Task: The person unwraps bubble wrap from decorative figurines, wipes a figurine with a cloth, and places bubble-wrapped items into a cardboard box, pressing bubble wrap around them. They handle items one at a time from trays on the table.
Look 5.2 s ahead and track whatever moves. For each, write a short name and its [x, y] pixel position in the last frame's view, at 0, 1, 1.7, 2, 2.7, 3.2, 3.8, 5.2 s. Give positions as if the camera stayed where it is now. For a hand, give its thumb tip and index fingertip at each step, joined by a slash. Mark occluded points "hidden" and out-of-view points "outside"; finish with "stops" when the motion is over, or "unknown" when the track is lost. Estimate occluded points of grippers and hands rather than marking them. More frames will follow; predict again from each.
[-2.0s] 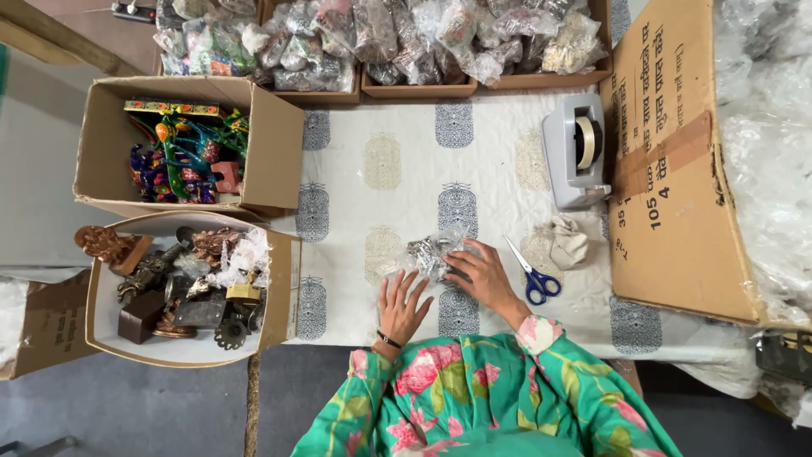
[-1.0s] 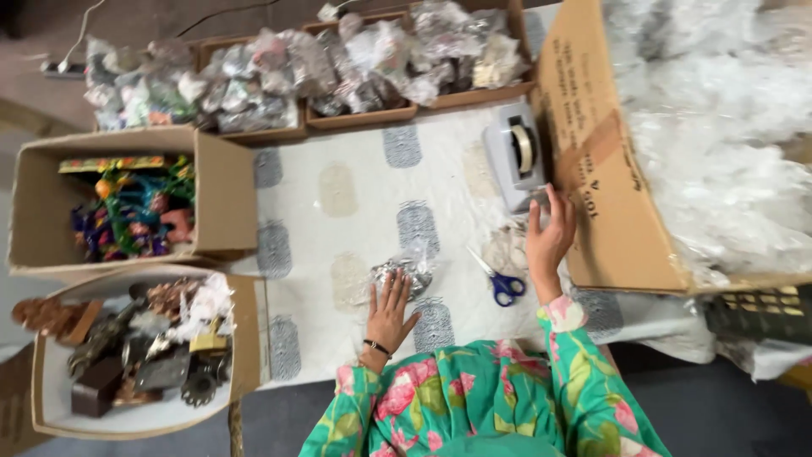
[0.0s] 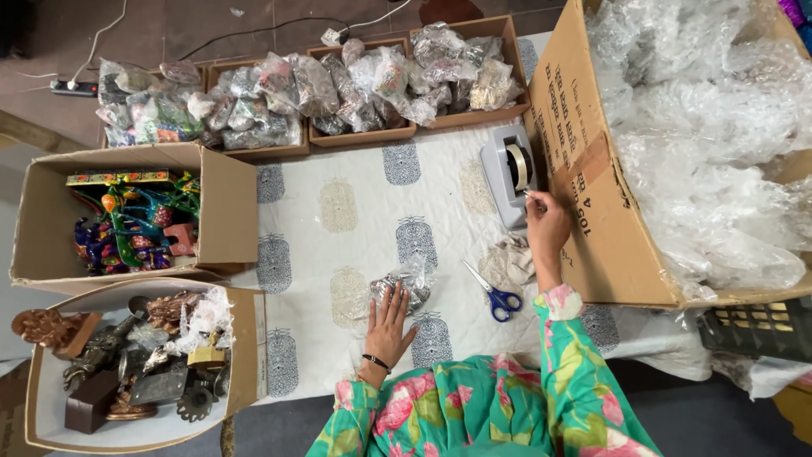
bubble-wrapped silver figurine: [400, 289] [404, 267] [403, 262] [404, 263] [400, 266] stops
left hand: [417, 327]/[404, 290] [398, 293]/[408, 265] [418, 294]/[407, 263] [420, 296]/[407, 264] [420, 300]/[408, 266] [422, 298]/[406, 265] [405, 280]/[404, 272] [408, 292]/[411, 277]
right hand: [527, 198]/[530, 196] [533, 216]/[547, 221] [538, 244]/[548, 242] [455, 267]/[459, 260] [414, 269]/[425, 258] [426, 256]/[435, 251] [417, 277]/[424, 263] [418, 283]/[415, 259]

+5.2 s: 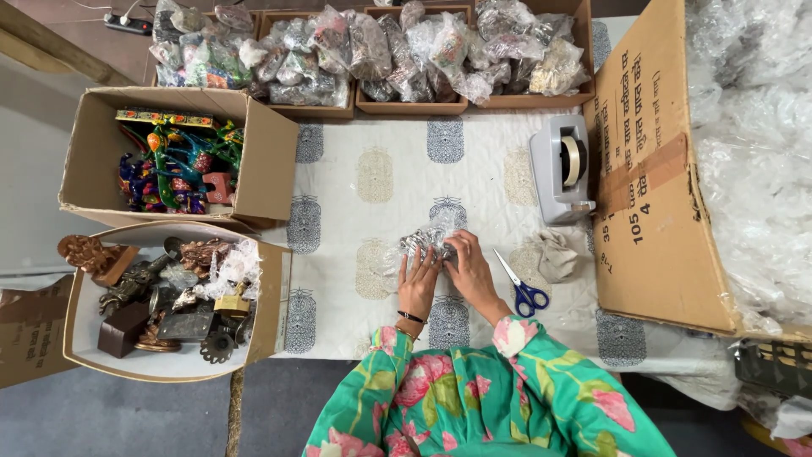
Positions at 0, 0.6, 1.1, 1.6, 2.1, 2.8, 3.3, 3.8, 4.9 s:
left hand: [434, 271]/[439, 256] [431, 274]/[440, 258] [430, 276]/[441, 258] [429, 275]/[441, 257] [430, 275]/[441, 257] [431, 275]/[441, 257] [431, 277]/[441, 258] [430, 276]/[439, 258] [391, 304]/[364, 277]
right hand: [447, 263]/[448, 238] [437, 247]/[445, 237] [439, 245]/[445, 236] [437, 249]/[442, 242] [437, 248]/[440, 240] [441, 251]/[449, 242] [443, 252]/[472, 257] [448, 263]/[444, 251] [450, 279]/[451, 250]

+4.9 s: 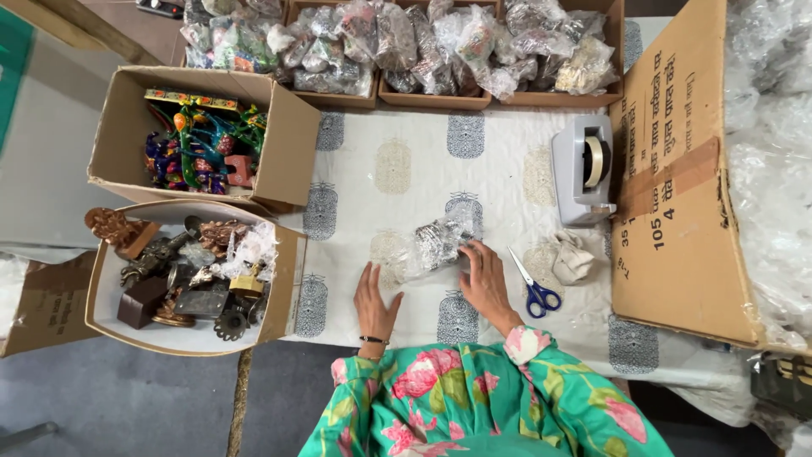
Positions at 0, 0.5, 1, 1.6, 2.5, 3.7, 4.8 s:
bubble-wrapped silver figurine: [436, 244] [448, 240] [443, 250] [448, 257] [448, 250] [452, 250] [455, 244]
left hand: [401, 294]/[375, 265] [421, 277]/[428, 260] [425, 291]/[425, 275] [436, 286]/[439, 278] [433, 260]/[433, 254] [447, 260]/[444, 256] [456, 262]/[453, 259]
right hand: [462, 273]/[464, 245] [429, 294]/[434, 260] [466, 284]/[447, 268] [468, 287]/[463, 269] [460, 286]/[452, 277] [458, 273]/[461, 267] [467, 266]/[468, 256]

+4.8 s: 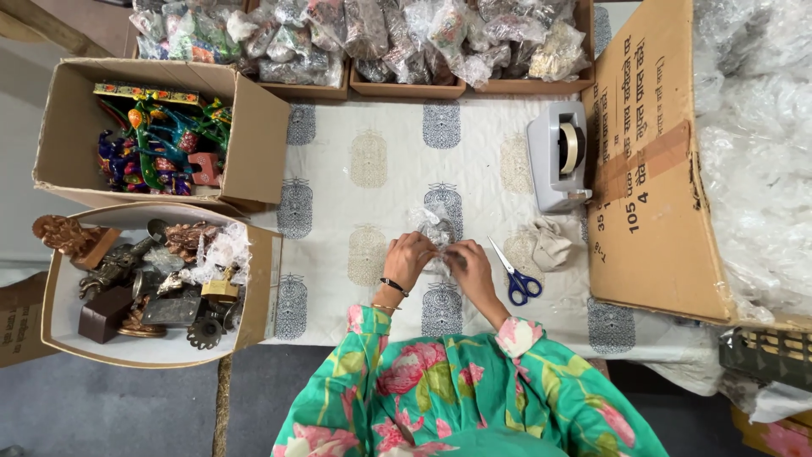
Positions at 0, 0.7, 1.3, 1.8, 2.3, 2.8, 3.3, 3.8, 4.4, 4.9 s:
left hand: [436, 255]/[433, 252] [431, 250]/[429, 244] [430, 252]/[408, 231] [433, 257]/[407, 233] [437, 261]/[417, 251] [435, 256]/[417, 240] stops
right hand: [447, 259]/[449, 249] [435, 263]/[440, 256] [439, 258]/[462, 228] [441, 262]/[458, 235] [441, 263]/[457, 236] [541, 211]/[548, 198] [570, 186]/[577, 187] [574, 183]/[578, 180] [572, 202]/[588, 208] [570, 206]/[585, 213]

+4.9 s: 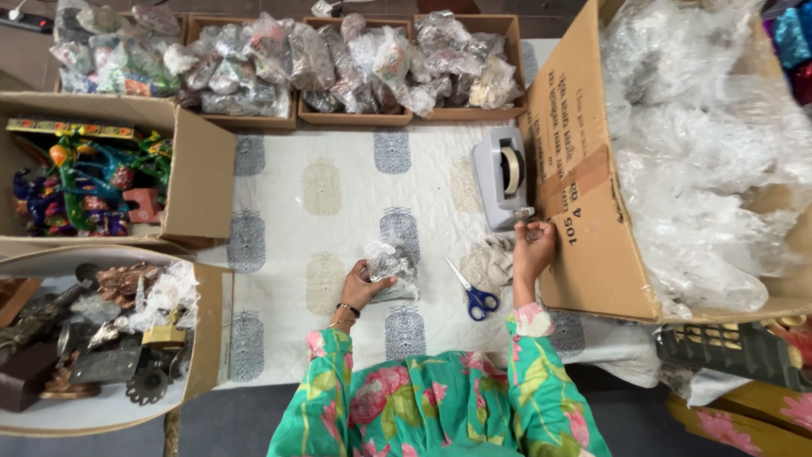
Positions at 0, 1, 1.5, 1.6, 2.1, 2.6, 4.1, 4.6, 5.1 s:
bubble-wrapped silver figurine: [392, 270] [391, 272] [390, 274] [391, 274] [397, 270] [395, 267] [396, 284] [400, 282] [406, 285]
left hand: [393, 280]/[377, 263] [397, 287]/[388, 276] [397, 288]/[390, 274] [397, 288]/[391, 273] [396, 286]/[390, 271] [393, 284]/[389, 268] [380, 264]/[380, 260] [393, 252]/[386, 254] [397, 259]/[393, 257]
right hand: [519, 223]/[533, 228] [403, 284]/[405, 274] [402, 288]/[401, 275] [401, 285]/[402, 274] [404, 284]/[414, 247] [409, 278]/[417, 241] [400, 264]/[405, 254] [410, 268]/[413, 263] [406, 265]/[407, 261]

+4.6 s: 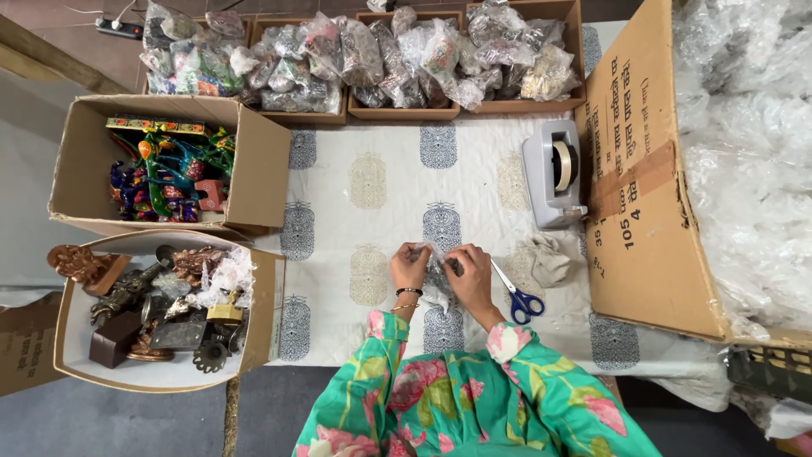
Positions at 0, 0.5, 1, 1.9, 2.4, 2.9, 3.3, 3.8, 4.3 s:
left hand: [429, 247]/[423, 248] [433, 254]/[429, 251] [441, 278]/[437, 257] [436, 266]/[429, 255] stops

